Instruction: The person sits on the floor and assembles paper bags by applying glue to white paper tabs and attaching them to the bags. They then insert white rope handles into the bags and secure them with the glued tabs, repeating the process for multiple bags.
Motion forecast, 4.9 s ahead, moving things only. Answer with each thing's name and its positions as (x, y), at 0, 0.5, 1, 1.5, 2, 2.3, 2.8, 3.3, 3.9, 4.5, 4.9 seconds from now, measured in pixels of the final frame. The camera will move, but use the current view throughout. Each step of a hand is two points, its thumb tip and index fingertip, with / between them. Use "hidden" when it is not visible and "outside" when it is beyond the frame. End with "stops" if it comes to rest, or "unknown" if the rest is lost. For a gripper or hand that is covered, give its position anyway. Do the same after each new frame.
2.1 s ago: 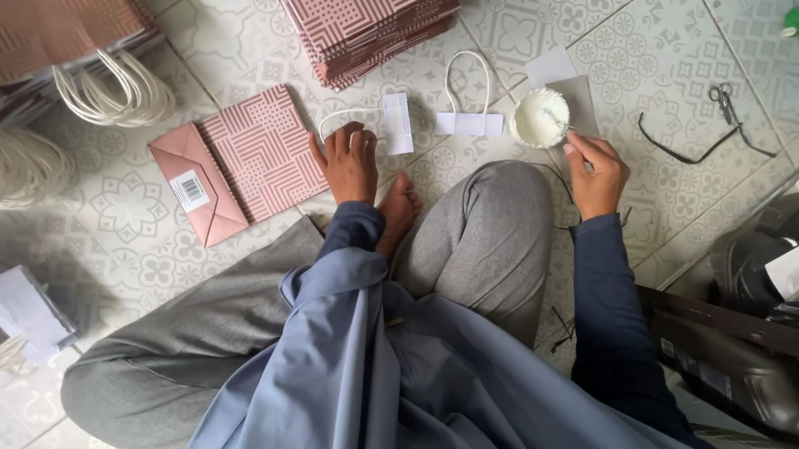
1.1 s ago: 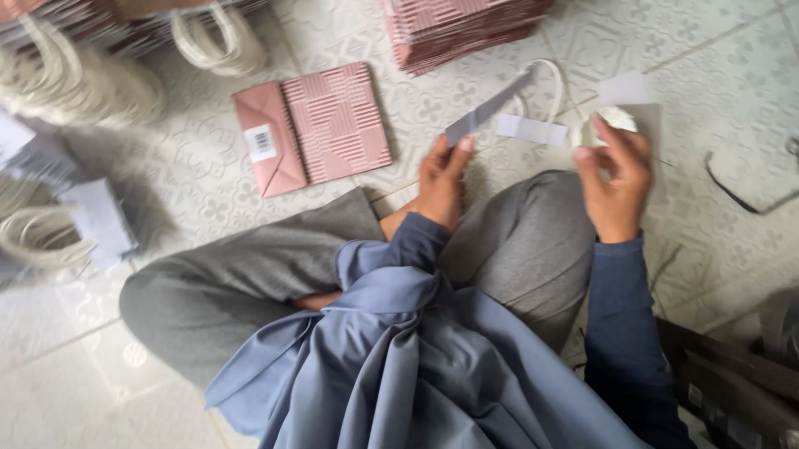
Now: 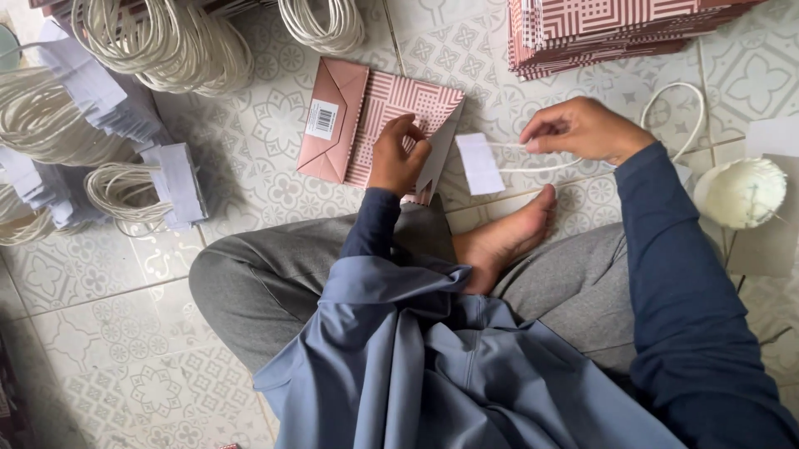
white rope handle with paper tab: (514, 160) (474, 131) (469, 141) (472, 146) stops
left hand: (422, 144)/(422, 142) (417, 143)/(419, 140) (427, 148)/(426, 142) (428, 150)/(429, 142) (430, 151)/(432, 145) (432, 152)/(433, 146) (433, 153)/(435, 146) (434, 155)/(434, 148) (439, 150)/(436, 148) stops
right hand: (528, 150)/(521, 139) (496, 116)/(492, 112) (492, 122)/(478, 124) (491, 123)/(478, 124) (484, 127)/(479, 126) (484, 126)/(481, 127) stops

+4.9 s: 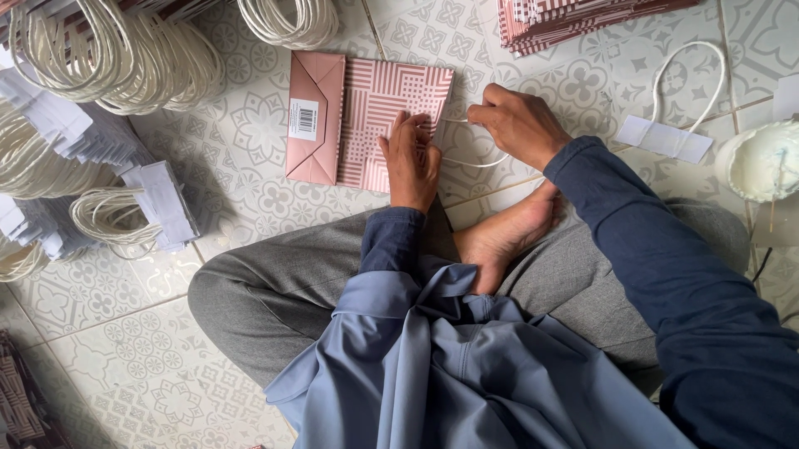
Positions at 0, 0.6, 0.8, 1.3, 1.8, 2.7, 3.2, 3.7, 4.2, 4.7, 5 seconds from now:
pink patterned paper bag: (368, 123) (368, 122) (369, 121) (366, 117) (366, 121) (426, 118) (431, 107) stops
white rope handle with paper tab: (469, 143) (471, 141) (470, 142) (476, 139) (473, 150) (532, 155) (550, 134) stops
white rope handle with paper tab: (678, 109) (678, 109) (678, 109) (678, 109) (678, 109) (678, 109) (676, 116) (676, 133) (527, 125) (516, 136) (510, 142)
left hand: (430, 146)/(427, 146) (435, 148)/(435, 130) (439, 122)/(433, 122) (457, 109)/(446, 68) (450, 110)/(436, 69) (425, 223)/(415, 215) (508, 163)/(473, 109) (479, 135)/(470, 106) (469, 129)/(466, 105) (476, 138)/(471, 110) (478, 140)/(472, 111)
right hand: (482, 116)/(478, 122) (481, 115)/(481, 123) (484, 115)/(481, 121) (483, 124)/(480, 101) (458, 74)/(435, 50) (531, 170)/(516, 169) (710, 76)/(672, 70) (699, 164)/(697, 147) (549, 151)/(548, 144) (523, 159)/(524, 158) (516, 166)/(519, 165)

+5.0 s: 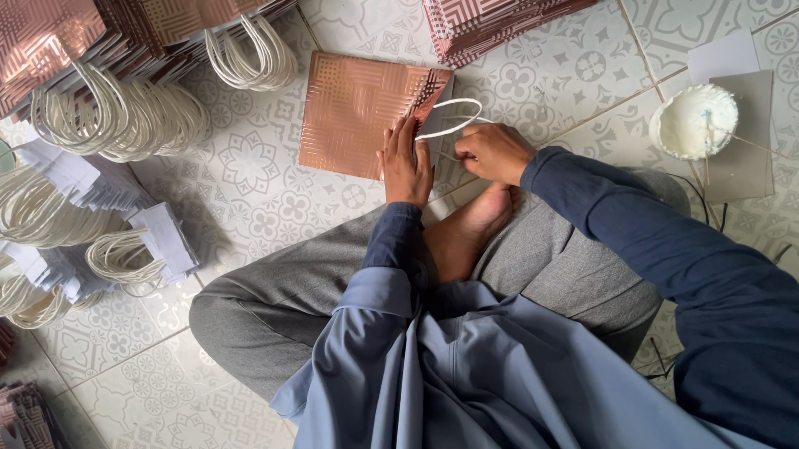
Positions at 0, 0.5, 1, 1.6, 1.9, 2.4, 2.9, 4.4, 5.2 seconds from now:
white rope handle with paper tab: (449, 117) (449, 117) (449, 117) (449, 117) (449, 117) (449, 117) (449, 117) (449, 117) (470, 132)
white rope handle with paper tab: (454, 141) (453, 142) (453, 145) (458, 144) (459, 147) (457, 146) (461, 149) (474, 137) (470, 146)
left hand: (422, 142)/(414, 118) (422, 143)/(415, 119) (426, 144)/(416, 121) (437, 167)/(426, 118) (430, 73)/(422, 43) (439, 65)/(427, 38) (460, 111)/(442, 56) (434, 67)/(437, 47) (446, 68)/(438, 46)
right hand: (465, 161)/(467, 160) (466, 157)/(467, 159) (467, 160)/(467, 161) (464, 161)/(466, 159) (465, 162)/(469, 162) (467, 165)/(467, 155) (471, 159)/(478, 166) (496, 172)/(478, 167) (497, 174)/(503, 165)

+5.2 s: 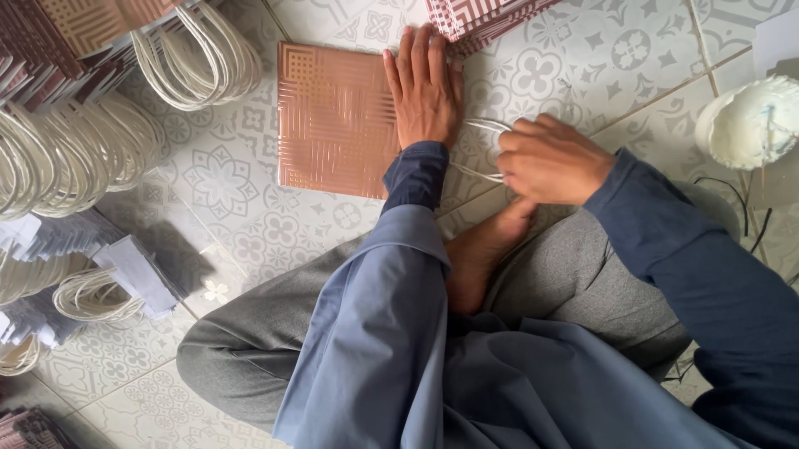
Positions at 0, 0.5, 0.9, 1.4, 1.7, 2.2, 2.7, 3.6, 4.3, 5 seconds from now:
pink patterned paper bag: (365, 122) (362, 122) (368, 127) (360, 126) (359, 128) (376, 138) outside outside stops
pink patterned paper bag: hidden hidden hidden outside outside outside outside outside outside (316, 174)
left hand: (453, 63)/(442, 35) (465, 62)/(434, 24) (449, 61)/(427, 21) (456, 125)/(431, 83) (387, 185)/(342, 185) (433, 186)/(399, 178) (22, 83)/(56, 45) (204, 78)/(124, 57) (482, 7)/outside (304, 232)/(274, 212)
right hand: (515, 190)/(522, 177) (507, 138)/(503, 114) (508, 139)/(509, 107) (464, 97)/(447, 62) (439, 99)/(442, 62) (461, 95)/(470, 57) outside outside outside (334, 121)/(283, 84)

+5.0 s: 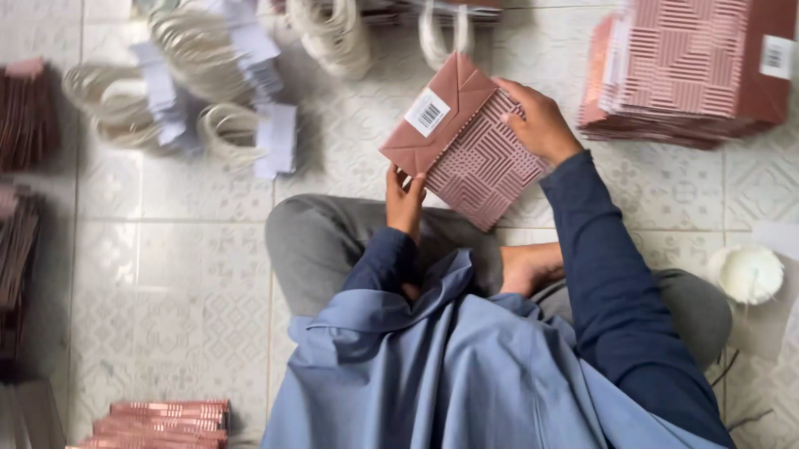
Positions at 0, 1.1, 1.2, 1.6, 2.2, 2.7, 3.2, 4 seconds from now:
white rope handle with paper tab: hidden (262, 138) (259, 136) (255, 134) (348, 128) (592, 183) stops
white rope handle with paper tab: hidden hidden hidden hidden (349, 133) (590, 187) hidden hidden
thin glue applicator stick: (742, 299) (742, 299) (742, 299) (742, 299) (742, 299) (742, 299) (742, 299) outside
left hand: (421, 176)/(401, 155) (230, 144)/(214, 133) (220, 142)/(209, 134) (209, 143)/(195, 137) (292, 132)/(294, 119) (552, 164)/(559, 148) (568, 210)/(593, 171) (574, 188)/(601, 165)
right hand: (504, 116)/(495, 76) (300, 161)/(303, 136) (299, 160)/(304, 134) (288, 161)/(293, 129) (386, 120)/(387, 120) (694, 204)/(702, 187) (748, 326)/(778, 305) outside

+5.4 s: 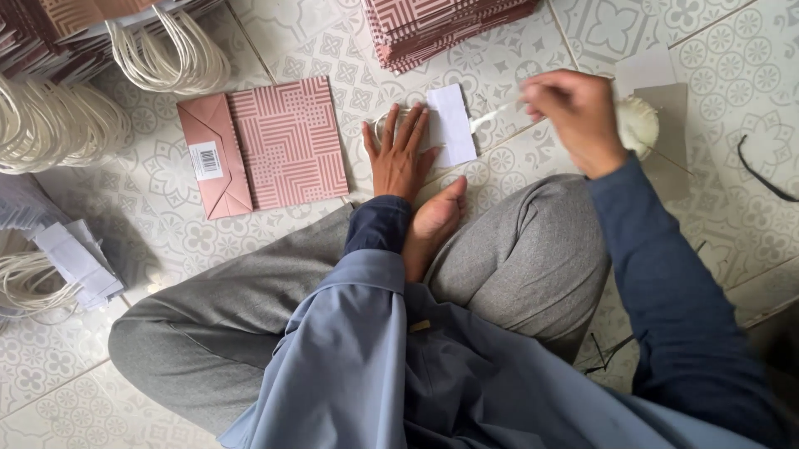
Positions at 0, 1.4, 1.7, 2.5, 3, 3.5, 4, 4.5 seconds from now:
white rope handle with paper tab: (431, 128) (430, 128) (430, 128) (461, 123) (497, 129) stops
white rope handle with paper tab: hidden hidden hidden (426, 136) (420, 130) (405, 130) stops
thin glue applicator stick: (502, 110) (473, 142) (472, 139) (550, 72) (483, 106) (434, 85) (448, 127) (447, 116)
left hand: (437, 148)/(425, 111) (439, 147)/(429, 108) (435, 150)/(428, 109) (460, 145)/(454, 109) (422, 156)/(411, 113) (407, 152)/(395, 113) stops
right hand: (529, 90)/(521, 87) (485, 141)/(471, 146) (478, 117)/(473, 117) (599, 78)/(588, 75) (509, 91)/(501, 90) (457, 61)/(448, 62) (471, 146)/(468, 146) (476, 111)/(472, 116)

